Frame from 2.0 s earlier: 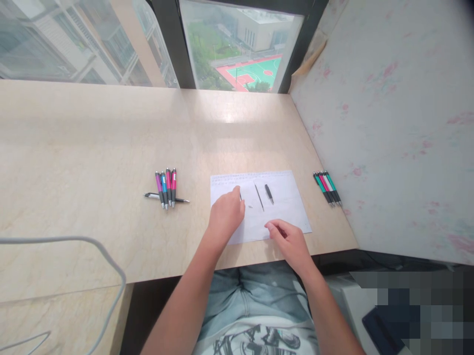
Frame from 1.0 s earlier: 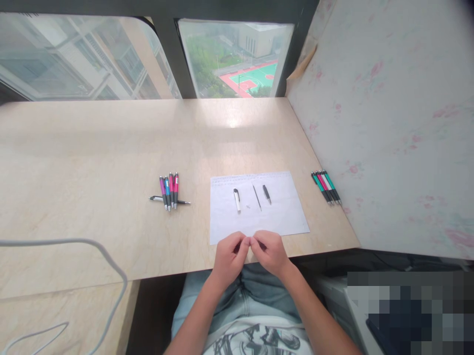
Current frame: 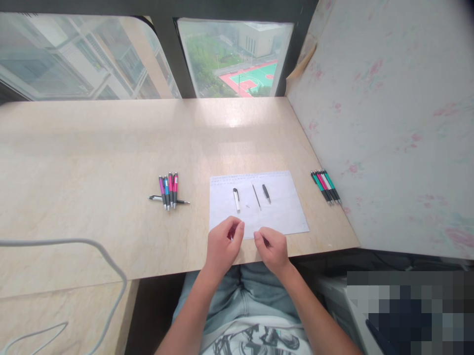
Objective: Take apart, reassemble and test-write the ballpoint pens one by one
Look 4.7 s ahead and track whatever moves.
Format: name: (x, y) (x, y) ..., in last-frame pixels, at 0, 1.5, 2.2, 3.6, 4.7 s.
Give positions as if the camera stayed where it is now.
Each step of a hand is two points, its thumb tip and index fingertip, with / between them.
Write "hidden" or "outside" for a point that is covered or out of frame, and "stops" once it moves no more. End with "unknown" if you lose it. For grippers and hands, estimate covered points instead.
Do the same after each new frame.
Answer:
white pen barrel with black clip: (236, 199) (218, 201) (218, 215) (227, 210) (218, 208)
left hand: (243, 225)/(242, 233) (220, 200)/(218, 188) (221, 217)/(217, 206) (230, 212)/(230, 207) (218, 208)/(222, 203)
right hand: (257, 235)/(264, 250) (259, 216)/(258, 224) (254, 209)/(252, 210) (244, 216)/(241, 215) (266, 207)/(264, 205)

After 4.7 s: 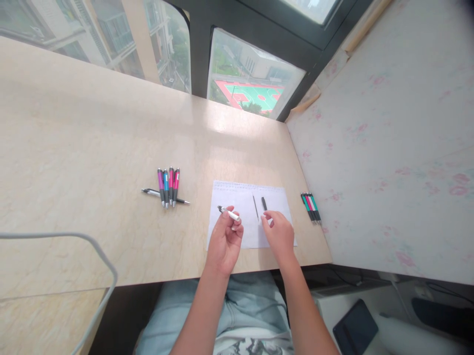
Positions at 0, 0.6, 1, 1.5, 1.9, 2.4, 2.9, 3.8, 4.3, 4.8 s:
white pen barrel with black clip: (229, 213) (232, 214) (230, 214) (224, 213) (224, 214) (237, 216) (239, 217) (220, 211) stops
thin ink refill: (256, 206) (253, 204) (252, 205) (250, 205) (254, 225) (258, 225) (259, 223) (241, 213) stops
left hand: (228, 213)/(231, 208) (236, 215)/(235, 210) (233, 216)/(234, 211) (226, 214)/(228, 211) (226, 214)/(228, 212) (240, 218)/(240, 214) (243, 219)/(242, 215) (222, 212)/(222, 210) (223, 213)/(223, 210) (226, 213)/(226, 210)
right hand: (266, 218)/(263, 216) (258, 217)/(256, 214) (258, 216)/(256, 214) (259, 217)/(255, 217) (270, 232)/(265, 236) (269, 230)/(266, 234) (266, 223)/(266, 233) (268, 211)/(260, 206) (265, 212)/(262, 213) (269, 221)/(267, 219)

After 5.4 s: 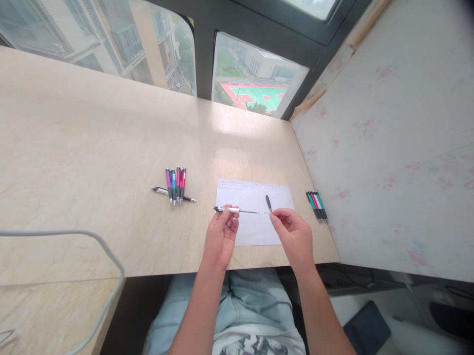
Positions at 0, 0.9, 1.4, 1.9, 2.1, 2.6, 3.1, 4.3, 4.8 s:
white pen barrel with black clip: (227, 209) (231, 210) (230, 210) (231, 211) (240, 213) (241, 213) (230, 211) stops
thin ink refill: (249, 212) (252, 213) (251, 214) (253, 216) (259, 217) (258, 219) (251, 214) stops
black pen grip section: (268, 202) (268, 202) (268, 202) (268, 202) (268, 202) (268, 202) (268, 202) (271, 215) (271, 216)
left hand: (231, 210)/(231, 207) (234, 211)/(234, 208) (233, 211)/(233, 208) (235, 212)/(235, 209) (243, 215)/(242, 212) (244, 215)/(244, 212) (235, 212)/(234, 210) stops
right hand: (273, 217)/(272, 216) (270, 218)/(269, 218) (271, 219)/(270, 219) (269, 220)/(267, 220) (264, 222)/(263, 219) (265, 223)/(262, 223) (265, 220)/(263, 212) (280, 219)/(278, 216) (280, 220)/(278, 217)

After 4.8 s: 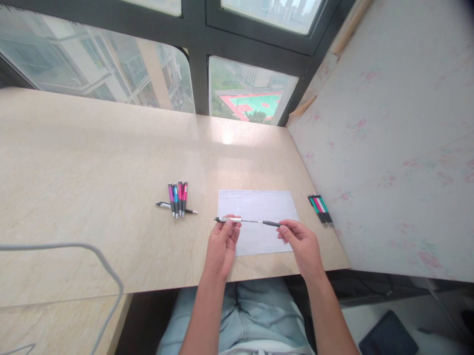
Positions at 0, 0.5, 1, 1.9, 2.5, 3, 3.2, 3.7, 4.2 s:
white pen barrel with black clip: (228, 220) (238, 222) (238, 222) (238, 223) (239, 224) stops
black pen grip section: (272, 224) (263, 225) (262, 225) (262, 227) stops
left hand: (232, 221)/(233, 217) (244, 223)/(245, 220) (244, 223)/(245, 221) (245, 225)/(245, 222) stops
right hand: (281, 227)/(279, 224) (273, 229)/(270, 226) (270, 228)/(268, 226) (272, 230)/(270, 229) (279, 225)/(274, 242) (277, 227)/(279, 247) (277, 227)/(272, 236) (271, 228)/(271, 242) (273, 227)/(276, 247)

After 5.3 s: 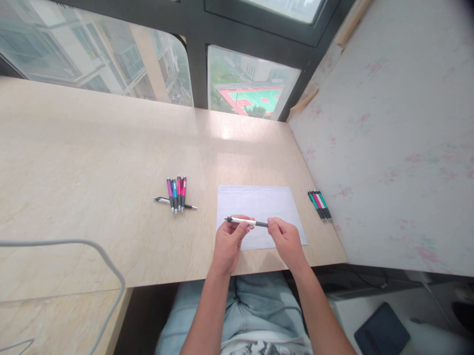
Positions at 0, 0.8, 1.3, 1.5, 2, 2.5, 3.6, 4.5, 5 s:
white pen barrel with black clip: (241, 221) (237, 216) (249, 217) (253, 220) (289, 210) (306, 217) (311, 214) (310, 214) (295, 204)
black pen grip section: (262, 224) (253, 230) (253, 245) (254, 248) (278, 230) (285, 225) (288, 221) (287, 221) (271, 207)
left hand: (248, 222)/(248, 218) (244, 218)/(244, 215) (251, 221)/(256, 222) (254, 222)/(261, 231) (225, 215)/(231, 219) (224, 218)/(225, 225) stops
right hand: (270, 220)/(272, 238) (261, 232)/(259, 248) (262, 221)/(256, 218) (259, 222)/(257, 209) (291, 209)/(289, 203) (320, 209)/(313, 220) (325, 206)/(318, 218) (325, 205)/(318, 216) (287, 192)/(270, 200)

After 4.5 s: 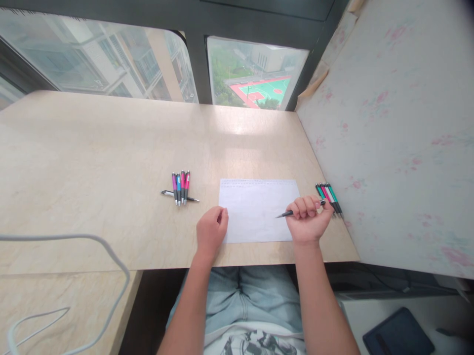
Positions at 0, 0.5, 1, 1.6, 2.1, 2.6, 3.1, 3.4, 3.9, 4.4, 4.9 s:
white pen barrel with black clip: (310, 207) (293, 197) (267, 185) (269, 185) (267, 185) (267, 186) (269, 185) (268, 186) (270, 185) (282, 184) (271, 183)
black pen grip section: (286, 214) (269, 200) (251, 184) (252, 185) (251, 185) (251, 185) (253, 185) (252, 185) (254, 185) (261, 181) (254, 185)
left hand: (225, 212)/(226, 219) (225, 212)/(226, 219) (227, 213)/(229, 217) (234, 216)/(237, 213) stops
right hand: (327, 198)/(319, 209) (285, 184)/(268, 193) (249, 177)/(251, 187) (251, 177)/(254, 188) (250, 178)/(254, 188) (250, 178)/(253, 189) (252, 178)/(254, 188) (251, 178)/(254, 189) (254, 177)/(256, 188) (264, 173)/(261, 183) (255, 176)/(258, 188)

